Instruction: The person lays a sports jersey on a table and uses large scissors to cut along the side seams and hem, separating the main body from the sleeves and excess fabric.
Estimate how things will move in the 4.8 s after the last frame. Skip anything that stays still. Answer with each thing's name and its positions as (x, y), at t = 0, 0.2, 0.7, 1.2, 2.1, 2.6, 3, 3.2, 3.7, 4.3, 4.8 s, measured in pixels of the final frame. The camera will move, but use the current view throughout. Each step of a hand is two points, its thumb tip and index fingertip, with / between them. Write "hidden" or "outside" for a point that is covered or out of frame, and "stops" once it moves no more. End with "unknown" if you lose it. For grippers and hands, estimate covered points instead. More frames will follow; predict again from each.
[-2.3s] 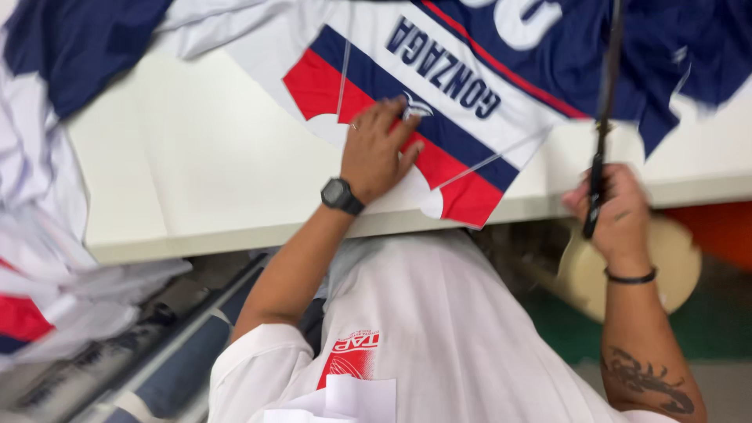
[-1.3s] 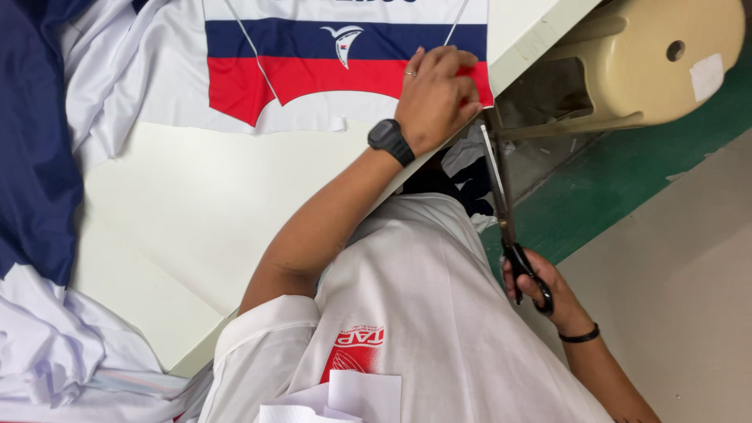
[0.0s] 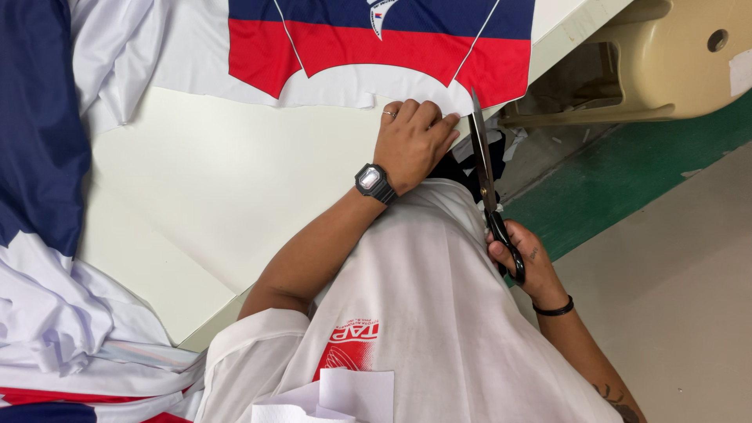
large black-handled scissors: (489, 197) (488, 197) (488, 200) (493, 199) (488, 189) (490, 194) (484, 191) (483, 188) (478, 180) (473, 168) (473, 162)
white excess fabric strip: (405, 92) (402, 92) (401, 94) (400, 93) (392, 93) (386, 95) (366, 102) (359, 102) (348, 104) (339, 111) (334, 115)
left hand: (454, 132)/(457, 118) (454, 133)/(456, 119) (451, 134)/(453, 121) (450, 136)/(451, 123) (444, 134)/(445, 121) (438, 142)/(437, 129) (419, 146)/(417, 131) (412, 145)/(412, 129) (400, 145)/(400, 133) (393, 152)/(392, 140) (389, 157)/(387, 144)
right hand: (489, 246)/(488, 244) (490, 245)/(488, 244) (491, 243)/(489, 246) (504, 245)/(497, 247) (491, 233)/(496, 238) (499, 235)/(503, 244) (494, 233)/(503, 239) (493, 232)/(503, 234) (495, 225)/(505, 225) (491, 210)/(505, 210) (493, 205)/(511, 202)

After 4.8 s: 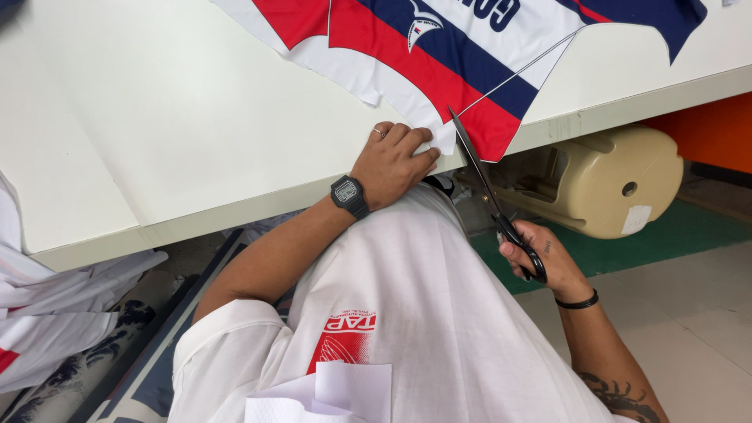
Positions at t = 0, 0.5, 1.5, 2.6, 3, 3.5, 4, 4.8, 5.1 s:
large black-handled scissors: (491, 202) (496, 201) (564, 162) (553, 25) (555, 16) (557, 11) (579, 113) (503, 192) (485, 187)
white excess fabric strip: (408, 103) (405, 105) (393, 97) (410, 52) (413, 50) (415, 46) (427, 63) (411, 66) (409, 66)
left hand: (430, 166)/(435, 154) (428, 166)/(432, 152) (431, 156)/(416, 139) (437, 99)/(431, 95) (437, 99)/(433, 97) (438, 99)/(434, 98) (431, 101)/(424, 103) (434, 114)/(429, 95) (434, 114)/(427, 95)
right hand: (499, 246)/(506, 249) (504, 244)/(514, 246) (637, 201)/(624, 193) (626, 19)/(635, 8) (632, 4)/outside (628, 3)/outside (642, 135)/(648, 134) (517, 235)/(517, 241) (492, 225)/(493, 234)

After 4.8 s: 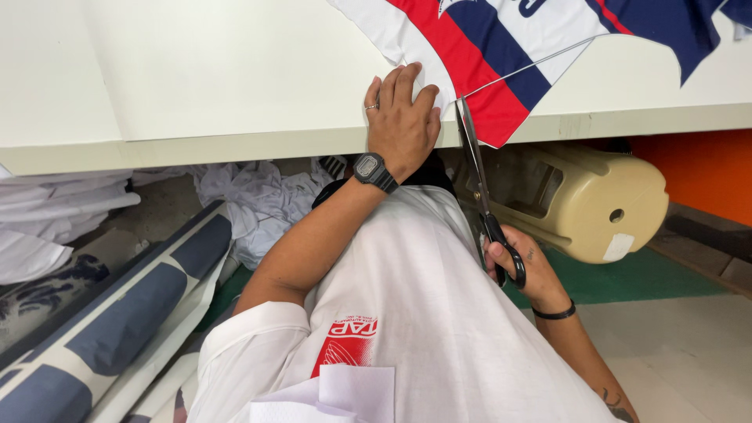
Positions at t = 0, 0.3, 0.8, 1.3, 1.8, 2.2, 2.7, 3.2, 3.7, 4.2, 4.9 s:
large black-handled scissors: (484, 202) (468, 193) (470, 185) (471, 183) (475, 181) (485, 180) (495, 165) (495, 153) (495, 154) (499, 147) (496, 128)
right hand: (491, 244)/(486, 251) (469, 230)/(466, 241) (475, 222)/(474, 234) (475, 220)/(473, 232) (480, 219)/(482, 235) (489, 216)/(495, 230) (506, 205)/(508, 216) (504, 194)/(513, 203) (503, 193)/(514, 202) (508, 186)/(519, 197) (505, 167)/(520, 176)

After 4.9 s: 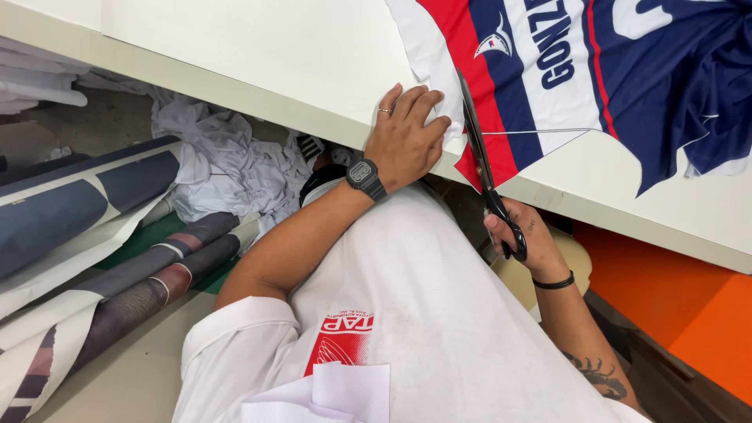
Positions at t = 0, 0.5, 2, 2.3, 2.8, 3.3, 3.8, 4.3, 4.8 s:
large black-handled scissors: (485, 176) (488, 172) (481, 137) (478, 127) (474, 118) (476, 119) (471, 99) (469, 94) (478, 88)
white excess fabric strip: (437, 74) (432, 73) (431, 79) (431, 77) (427, 76) stops
left hand: (437, 136)/(443, 124) (444, 136)/(441, 120) (434, 99)/(412, 42) (433, 100)/(412, 44) (430, 100)/(409, 43) (428, 101)/(406, 43) stops
right hand: (484, 217)/(491, 227) (492, 211)/(500, 223) (486, 182)/(495, 195) (492, 164)/(498, 183) (485, 156)/(496, 175) (483, 159)/(497, 173) (487, 133)/(499, 152) (485, 128)/(502, 148) (493, 124)/(513, 141)

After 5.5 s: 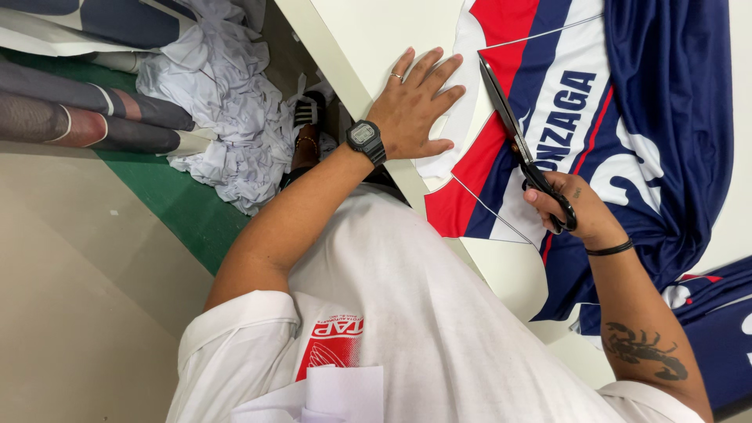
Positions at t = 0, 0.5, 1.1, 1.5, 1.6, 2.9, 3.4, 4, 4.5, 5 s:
large black-handled scissors: (521, 147) (514, 138) (479, 230) (446, 243) (446, 237) (464, 217) stops
white excess fabric strip: (462, 115) (456, 111) (491, 82) (516, 177) (512, 178) (516, 172) (521, 173) (536, 173) (526, 171) (527, 172)
left hand: (450, 145)/(459, 88) (446, 142)/(453, 85) (483, 36)/(488, 21) (497, 176)/(533, 168) (494, 176)/(524, 165) (497, 176)/(522, 166) (499, 177)/(528, 170) (519, 177)/(524, 174) (507, 173)/(522, 171) (507, 174)/(519, 172)
right hand: (521, 191)/(535, 202) (518, 181)/(533, 196) (469, 269)/(460, 278) (420, 270)/(401, 271) (424, 256)/(402, 259) (445, 231)/(415, 233) (443, 233)/(413, 232) (449, 242)/(417, 231) (448, 234)/(418, 233) (442, 236)/(414, 236)

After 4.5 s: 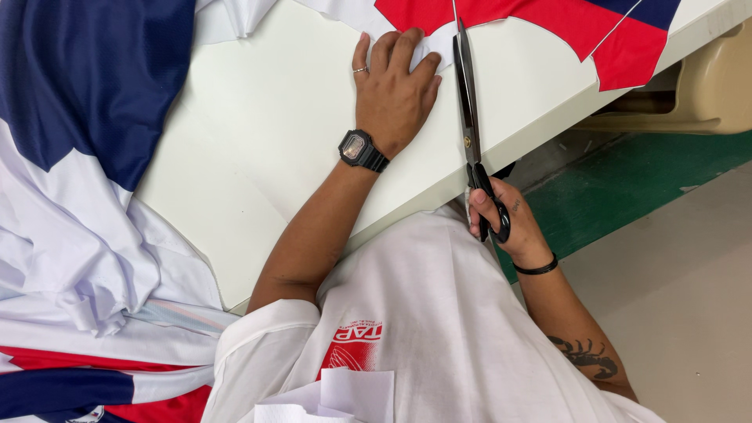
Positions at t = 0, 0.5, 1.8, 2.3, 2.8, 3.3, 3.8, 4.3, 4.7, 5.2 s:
large black-handled scissors: (472, 146) (477, 144) outside outside outside outside outside outside outside outside
white excess fabric strip: (437, 49) (439, 47) (388, 51) (388, 45) (388, 44) (390, 41) (386, 56) stops
left hand: (435, 78)/(434, 59) (438, 76)/(436, 60) (409, 50)/(403, 55) (415, 40)/(409, 51) (415, 39)/(409, 49) (417, 37)/(413, 47) (412, 47)/(412, 58) (409, 47)/(406, 52) (408, 51)/(402, 50) (408, 54)/(402, 53)
right hand: (473, 190)/(473, 208) (477, 192)/(480, 207) outside outside outside outside outside outside outside outside

